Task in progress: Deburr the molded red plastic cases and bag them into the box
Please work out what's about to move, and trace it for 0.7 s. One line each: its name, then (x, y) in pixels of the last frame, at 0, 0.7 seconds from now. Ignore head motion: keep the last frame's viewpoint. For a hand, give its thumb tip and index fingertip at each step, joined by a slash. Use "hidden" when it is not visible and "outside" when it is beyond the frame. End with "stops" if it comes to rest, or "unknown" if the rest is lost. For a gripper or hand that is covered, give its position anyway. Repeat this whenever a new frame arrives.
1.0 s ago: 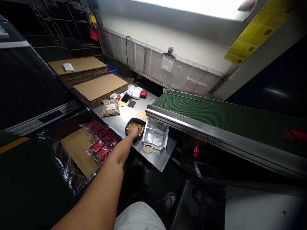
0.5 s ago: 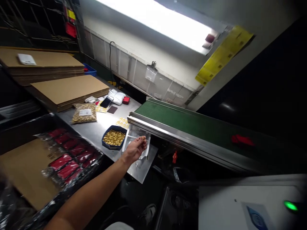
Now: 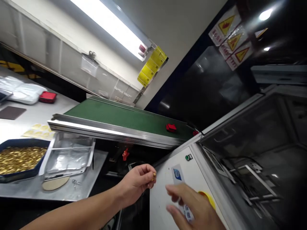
left hand: (155, 174)/(154, 176) (165, 189)/(160, 192)
right hand: (172, 207)/(168, 191) (164, 190)/(161, 192)

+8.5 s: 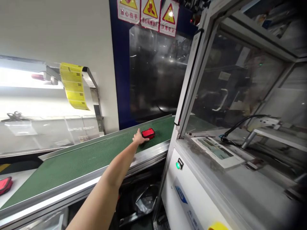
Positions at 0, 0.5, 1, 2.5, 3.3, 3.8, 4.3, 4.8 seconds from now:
red and black plastic case: (148, 134) (129, 140) hidden hidden hidden hidden hidden hidden
left hand: (147, 134)/(141, 130) (125, 142)/(119, 130) unknown

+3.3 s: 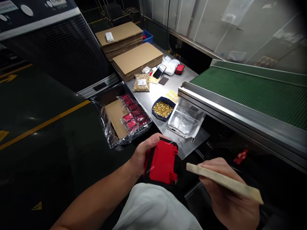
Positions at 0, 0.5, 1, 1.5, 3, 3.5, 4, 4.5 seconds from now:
red and black plastic case: (162, 162) (166, 166) (157, 164) (150, 163) (175, 184) (176, 187) (170, 179) (157, 174)
flat beige deburring disc: (224, 181) (210, 169) (174, 144) (170, 132) stops
left hand: (158, 138)/(169, 142) (160, 139)/(171, 145) (148, 141)/(161, 144) (136, 155)/(141, 141) (175, 214)/(186, 160) (175, 229)/(183, 163) (162, 190)/(170, 158) (136, 149)/(163, 152)
right hand: (203, 175)/(203, 169) (197, 171)/(198, 164) (171, 140)/(169, 145) (168, 134)/(163, 138) (194, 194)/(192, 170) (201, 184)/(190, 171) (172, 201)/(183, 167) unknown

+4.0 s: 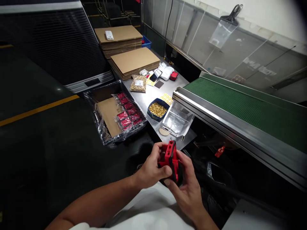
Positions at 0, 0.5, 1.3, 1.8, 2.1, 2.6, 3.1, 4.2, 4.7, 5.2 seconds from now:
red and black plastic case: (170, 162) (158, 161) (141, 166) (145, 160) (151, 157) (156, 158) (159, 159) (162, 170) (163, 173) (164, 174)
small metal clippers: (173, 140) (173, 140) (173, 142) (174, 137) (153, 149) (156, 148) (162, 147) (166, 152) stops
left hand: (167, 165)/(169, 146) (139, 140)/(162, 143) (124, 144)/(144, 144) (130, 140)/(147, 141) (139, 137)/(155, 140) (148, 136)/(162, 141) (151, 136)/(165, 142) (158, 139)/(172, 151) (157, 140)/(174, 152) (159, 141)/(176, 154)

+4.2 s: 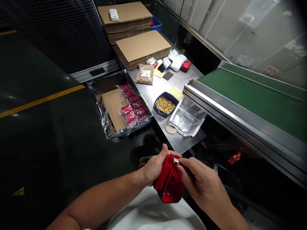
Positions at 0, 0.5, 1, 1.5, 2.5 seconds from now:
red and black plastic case: (170, 180) (170, 182) (171, 184) (173, 184) (198, 189)
small metal clippers: (177, 162) (178, 165) (181, 168) (187, 173) (227, 184)
left hand: (166, 143)/(181, 157) (164, 143)/(184, 159) (167, 144)/(186, 162) (165, 144)/(184, 161) (202, 200)/(204, 174)
right hand: (180, 169)/(175, 164) (177, 169)/(174, 158) (182, 172)/(176, 159) (188, 174)/(187, 162) (214, 167)/(205, 170)

